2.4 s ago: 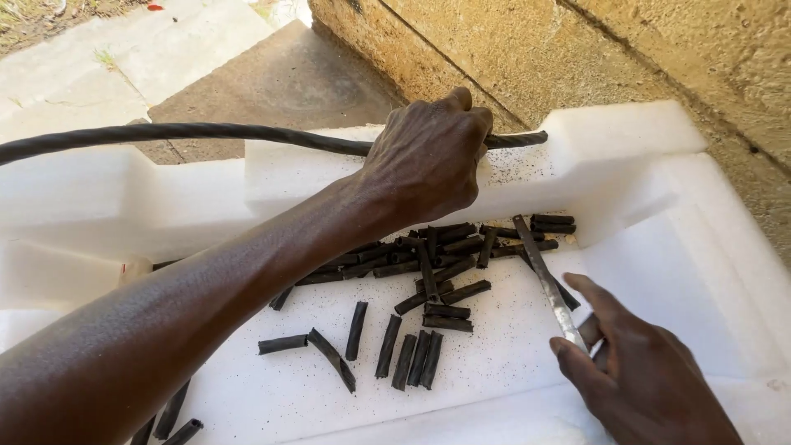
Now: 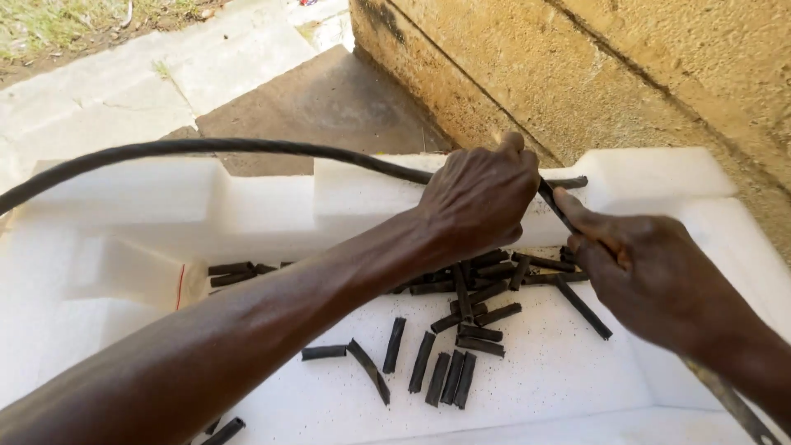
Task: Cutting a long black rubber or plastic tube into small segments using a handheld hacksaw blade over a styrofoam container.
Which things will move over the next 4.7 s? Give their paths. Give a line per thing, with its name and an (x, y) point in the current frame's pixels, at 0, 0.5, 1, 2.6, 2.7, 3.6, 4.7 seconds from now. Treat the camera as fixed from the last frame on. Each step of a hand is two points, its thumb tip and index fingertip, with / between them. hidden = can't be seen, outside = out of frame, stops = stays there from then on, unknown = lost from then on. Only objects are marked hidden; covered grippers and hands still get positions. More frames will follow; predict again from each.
long black tube: (253, 146) (251, 148) (259, 148) (265, 152) (264, 149) (272, 147) (265, 146)
hacksaw blade: (630, 290) (620, 295) (644, 287) (640, 281) (649, 263) (660, 271) (591, 266)
left hand: (503, 187)/(504, 190) (501, 185)/(507, 191) (502, 201)/(510, 207) (501, 203)/(512, 199) (504, 201)/(513, 196) (516, 202)/(524, 197) (505, 198)/(518, 203)
right hand: (573, 246)/(550, 211) (575, 250)/(559, 202) (622, 272)/(597, 216) (597, 258)/(575, 203) (603, 242)/(578, 189) (586, 238)/(556, 200) (574, 251)/(562, 212)

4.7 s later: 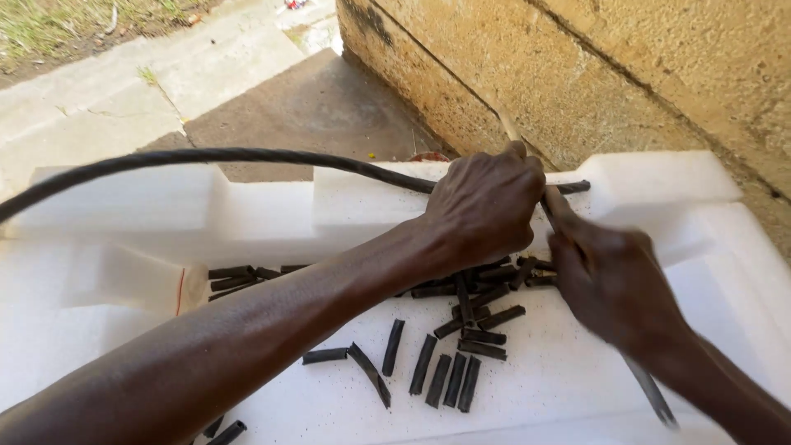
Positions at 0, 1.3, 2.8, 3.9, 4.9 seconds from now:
long black tube: (253, 155) (219, 163) (215, 199) (251, 205) (210, 268)
hacksaw blade: (581, 266) hidden (498, 333) (498, 330) (575, 181)
left hand: (495, 199)/(508, 204) (528, 168)/(534, 173) (486, 167)/(493, 176) (486, 171)/(493, 186) (487, 185)/(500, 202)

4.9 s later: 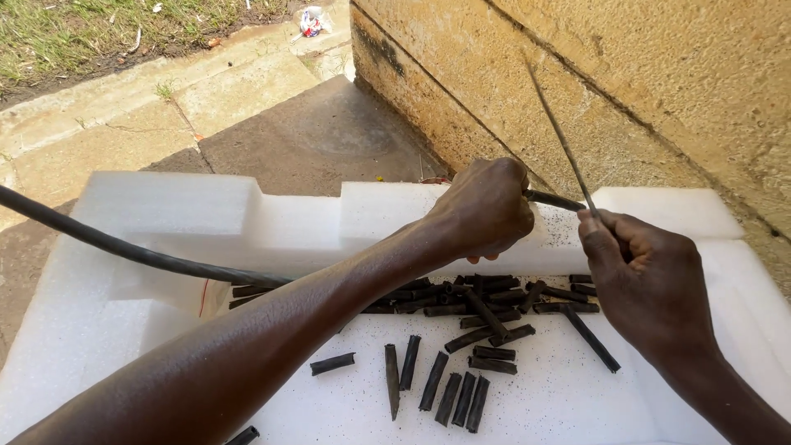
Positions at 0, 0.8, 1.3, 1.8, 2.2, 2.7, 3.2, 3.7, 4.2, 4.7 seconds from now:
long black tube: (241, 277) (237, 301) (234, 299) (227, 303) (225, 302) (212, 303) (217, 306) (223, 307) (213, 302) (211, 305)
hacksaw blade: (591, 210) (553, 233) (545, 211) (542, 225) (563, 268) (557, 257) (547, 235) (530, 209) (574, 263) (564, 276)
left hand: (505, 211)/(518, 227) (506, 209)/(494, 203) (507, 207)/(506, 219) (503, 205)/(504, 222) (510, 207)/(505, 232) (509, 208)/(508, 228) (510, 209)/(504, 231) (513, 215)/(509, 237) (510, 197)/(501, 226) (506, 205)/(496, 230)
right hand: (586, 226)/(585, 241) (560, 246)/(544, 194) (541, 215)/(543, 224) (548, 233)/(530, 186) (570, 284)/(557, 232) (566, 270)/(552, 217) (550, 238)/(528, 185) (532, 209)/(515, 202) (576, 271)/(562, 220) (573, 287)/(559, 229)

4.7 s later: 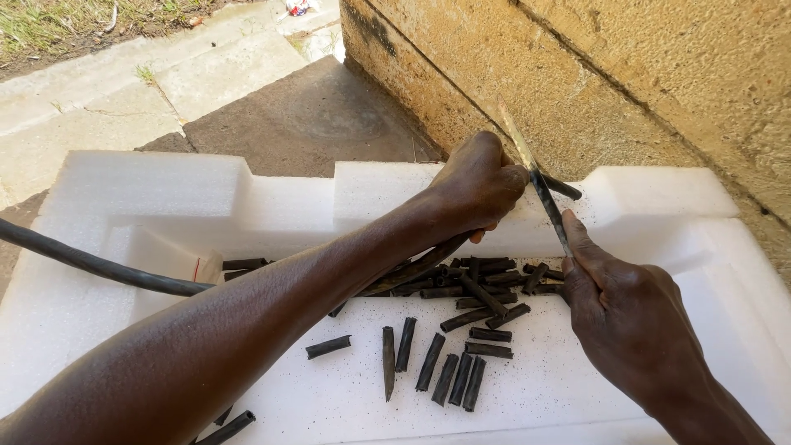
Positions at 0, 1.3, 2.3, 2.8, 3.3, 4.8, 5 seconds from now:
long black tube: (204, 290) (167, 286) (205, 285) (209, 293) (235, 276) (247, 266) (251, 266)
hacksaw blade: (570, 253) (515, 319) stops
short black tube segment: hidden (585, 208) (580, 211) (558, 245) hidden (569, 362) (569, 362)
bunch of short black tube segments: (478, 283) (478, 283) (478, 283) (478, 283) (478, 283) (478, 283) (460, 275)
left hand: (507, 183)/(498, 209) (516, 170)/(543, 178) (541, 214)/(513, 232) (527, 228)/(504, 242) (538, 246)/(517, 254) (560, 201)/(523, 226) (561, 202)/(526, 225)
right hand: (575, 266)/(561, 208) (614, 310)/(597, 277) (549, 227)/(538, 194) (541, 245)/(561, 255) (549, 289)/(547, 295) (506, 296)/(497, 247) (460, 310)/(485, 290)

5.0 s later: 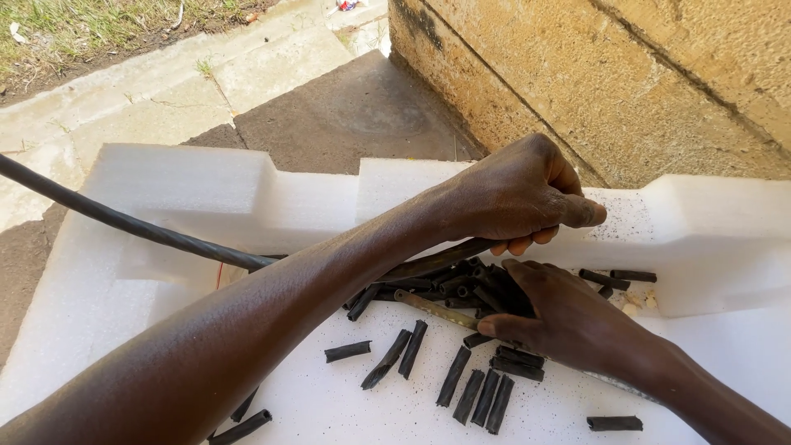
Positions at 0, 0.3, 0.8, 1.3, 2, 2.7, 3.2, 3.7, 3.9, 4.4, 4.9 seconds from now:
bunch of short black tube segments: (482, 288) (468, 293) (456, 301) (434, 307) (430, 305) (433, 300) (417, 311) (388, 311) (374, 311) stops
left hand: (605, 215)/(561, 239) (601, 214)/(556, 239) (601, 218)/(562, 242) (605, 214)/(562, 236) (603, 218)/(565, 239) (607, 217)/(577, 236) (604, 216)/(576, 238) (604, 216)/(577, 235) (601, 214)/(571, 235) stops
right hand: (481, 325)/(511, 305) (464, 327)/(476, 300) (493, 328)/(475, 296) (433, 323)/(432, 270) (416, 343)/(428, 282) (430, 321)/(406, 299) (401, 331)/(386, 291) (379, 353)/(378, 282) (375, 367)/(375, 294) (377, 354)/(387, 291) (367, 338)/(374, 280)

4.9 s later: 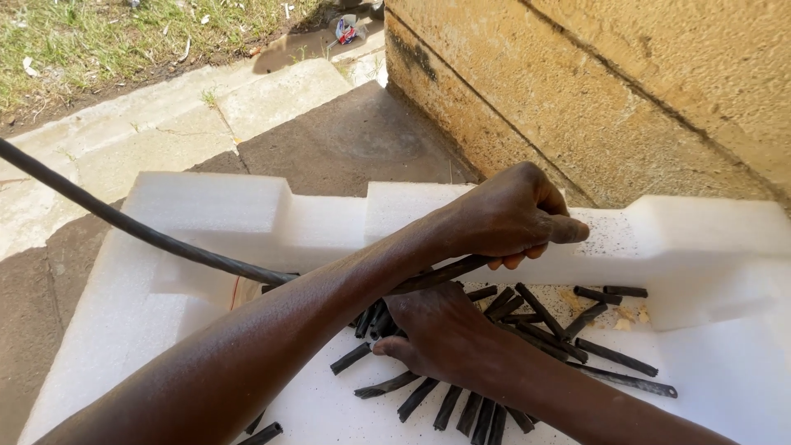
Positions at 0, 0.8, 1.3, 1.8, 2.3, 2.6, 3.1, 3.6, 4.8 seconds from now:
long black tube: (282, 279) (281, 279) (285, 280) (284, 263) (297, 270) (327, 270) (326, 270) (322, 270) (319, 267)
hacksaw blade: (569, 365) (569, 365) (569, 365) (569, 365) (569, 365) (569, 365) (569, 365) (540, 366) (686, 292)
bunch of short black tube segments: (381, 321) (399, 320) stops
left hand: (588, 233)/(555, 254) (582, 235)/(549, 252) (581, 201)/(566, 237) (569, 210)/(542, 244) (527, 222)/(512, 231) (547, 228)/(528, 241) (545, 226)/(549, 230) (550, 225)/(562, 226) (542, 217)/(536, 224)
right hand: (373, 354)/(379, 298) (538, 230)/(544, 238) (550, 235)/(528, 220) (607, 199)/(598, 195) (622, 207)/(629, 232) (613, 215)/(608, 220) (553, 341)/(551, 335) (576, 389)/(597, 383) (691, 309)/(676, 278)

